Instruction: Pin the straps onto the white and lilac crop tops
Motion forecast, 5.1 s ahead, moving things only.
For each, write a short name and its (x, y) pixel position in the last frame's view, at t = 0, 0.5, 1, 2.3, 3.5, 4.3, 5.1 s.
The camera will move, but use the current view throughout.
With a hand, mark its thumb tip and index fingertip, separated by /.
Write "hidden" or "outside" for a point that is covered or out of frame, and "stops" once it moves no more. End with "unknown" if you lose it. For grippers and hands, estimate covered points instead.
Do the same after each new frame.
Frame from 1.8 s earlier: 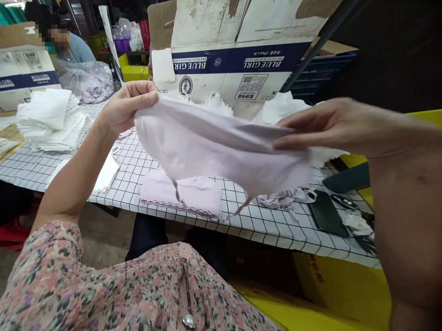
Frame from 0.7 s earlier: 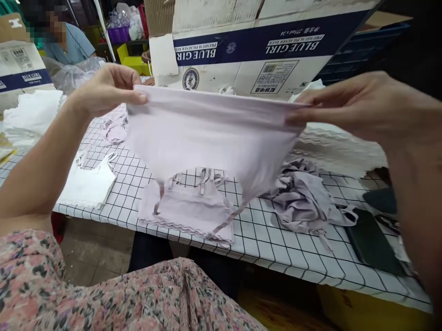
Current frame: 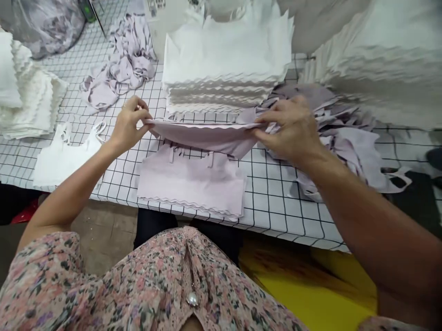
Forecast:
lilac crop top with thin straps: (204, 136) (196, 167) (198, 181) (188, 186) (182, 185) (185, 181) (196, 186)
left hand: (151, 120)/(149, 119) (143, 177)/(153, 176) (158, 189)/(167, 173) (163, 130)/(165, 133) (144, 149)/(152, 146) (167, 147)/(165, 152) (177, 172)/(173, 173)
right hand: (249, 124)/(252, 122) (249, 183)/(242, 186) (220, 213)/(221, 185) (170, 137)/(172, 142) (148, 146)/(148, 150) (164, 148)/(166, 153) (171, 165)/(180, 169)

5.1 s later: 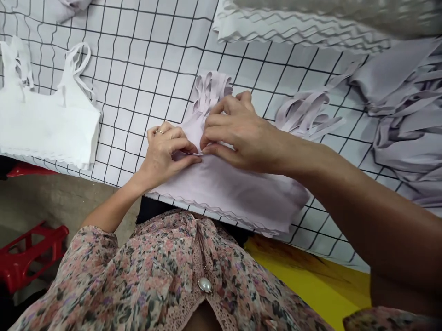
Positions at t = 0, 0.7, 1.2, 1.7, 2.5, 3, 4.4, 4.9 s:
lilac crop top with thin straps: (228, 184) (229, 184) (227, 184) (226, 186) (232, 180) (225, 173) (225, 172) (224, 170)
left hand: (200, 156)/(192, 156) (203, 156)/(192, 157) (202, 155)/(192, 157) (200, 153)/(193, 158) (196, 159)/(189, 159) (191, 171)/(198, 135) (303, 109)/(292, 111) (302, 103)/(294, 103)
right hand: (195, 147)/(206, 152) (191, 149)/(205, 154) (194, 146)/(198, 153) (194, 148)/(192, 150) (195, 68)/(206, 84) (209, 189)/(210, 149) (347, 113)/(326, 121) (337, 115)/(317, 123)

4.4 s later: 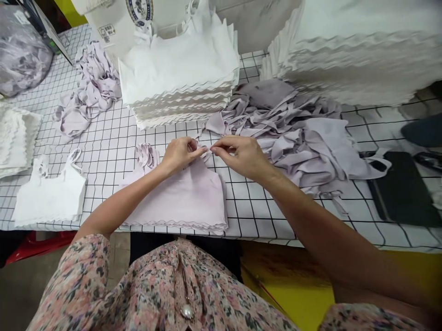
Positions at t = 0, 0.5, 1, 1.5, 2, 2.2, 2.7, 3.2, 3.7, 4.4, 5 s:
lilac crop top with thin straps: (178, 198) (178, 197) (177, 198) (178, 198) (178, 200) (178, 202) (176, 202) (181, 203) (183, 206) stops
left hand: (201, 151)/(196, 154) (201, 149)/(196, 150) (202, 153)/(208, 154) (202, 159)/(205, 160) (202, 141)/(209, 143) (215, 151)/(213, 153) (208, 158)/(201, 163) (192, 179)/(188, 177) (189, 187)/(185, 188) (191, 189)/(187, 190) (192, 189)/(187, 192)
right hand: (212, 150)/(210, 154) (209, 151)/(209, 156) (205, 149)/(202, 151) (221, 122)/(224, 123) (222, 129)/(211, 128) (218, 134)/(205, 133) (197, 164)/(200, 160) (195, 170)/(198, 174) (192, 179)/(194, 187) (184, 184)/(191, 189) (188, 183)/(194, 188)

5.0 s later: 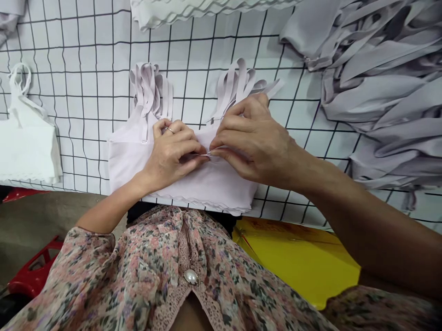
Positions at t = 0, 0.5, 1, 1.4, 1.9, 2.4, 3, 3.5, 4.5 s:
lilac crop top with thin straps: (190, 178) (188, 178) (189, 179) (188, 178) (188, 178) (188, 179) (187, 179) (190, 178) (190, 168)
right hand: (208, 147)/(211, 153) (209, 147)/(214, 155) (209, 146)/(220, 158) (211, 144)/(220, 157) (208, 147)/(218, 159) (209, 154)/(214, 155) (208, 150)/(213, 152) (208, 148)/(213, 151) (266, 98)/(271, 115)

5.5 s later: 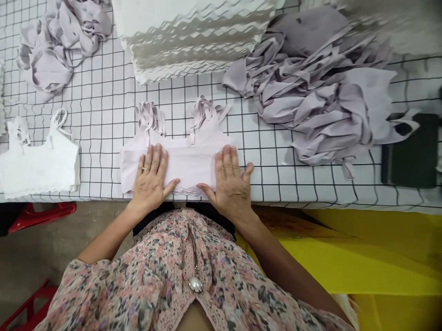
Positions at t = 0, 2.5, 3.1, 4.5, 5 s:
lilac crop top with thin straps: (366, 101) (356, 93) outside (200, 51) (197, 17)
left hand: (176, 180)/(169, 150) (157, 204)/(156, 195) (181, 177)/(183, 169) outside (184, 94)/(197, 112)
right hand: (201, 180)/(218, 151) (298, 112)/(294, 115) unknown

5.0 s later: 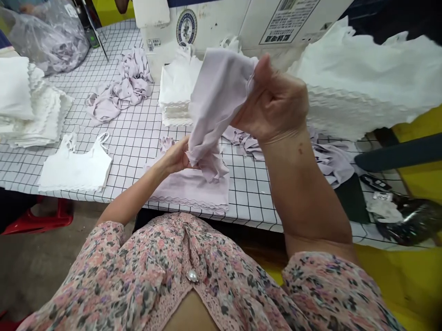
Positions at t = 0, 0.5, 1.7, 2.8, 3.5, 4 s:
lilac crop top with thin straps: (215, 106) (266, 105) (231, 71) (203, 78) (215, 104) (213, 105)
left hand: (202, 134)/(208, 146) (214, 138)/(225, 142) (232, 39)/(249, 0) (203, 36)/(208, 25) (216, 70)/(206, 86) (209, 40)/(195, 63)
right hand: (243, 56)/(218, 63) (348, 42)/(259, 55) (257, 92)/(248, 91) unknown

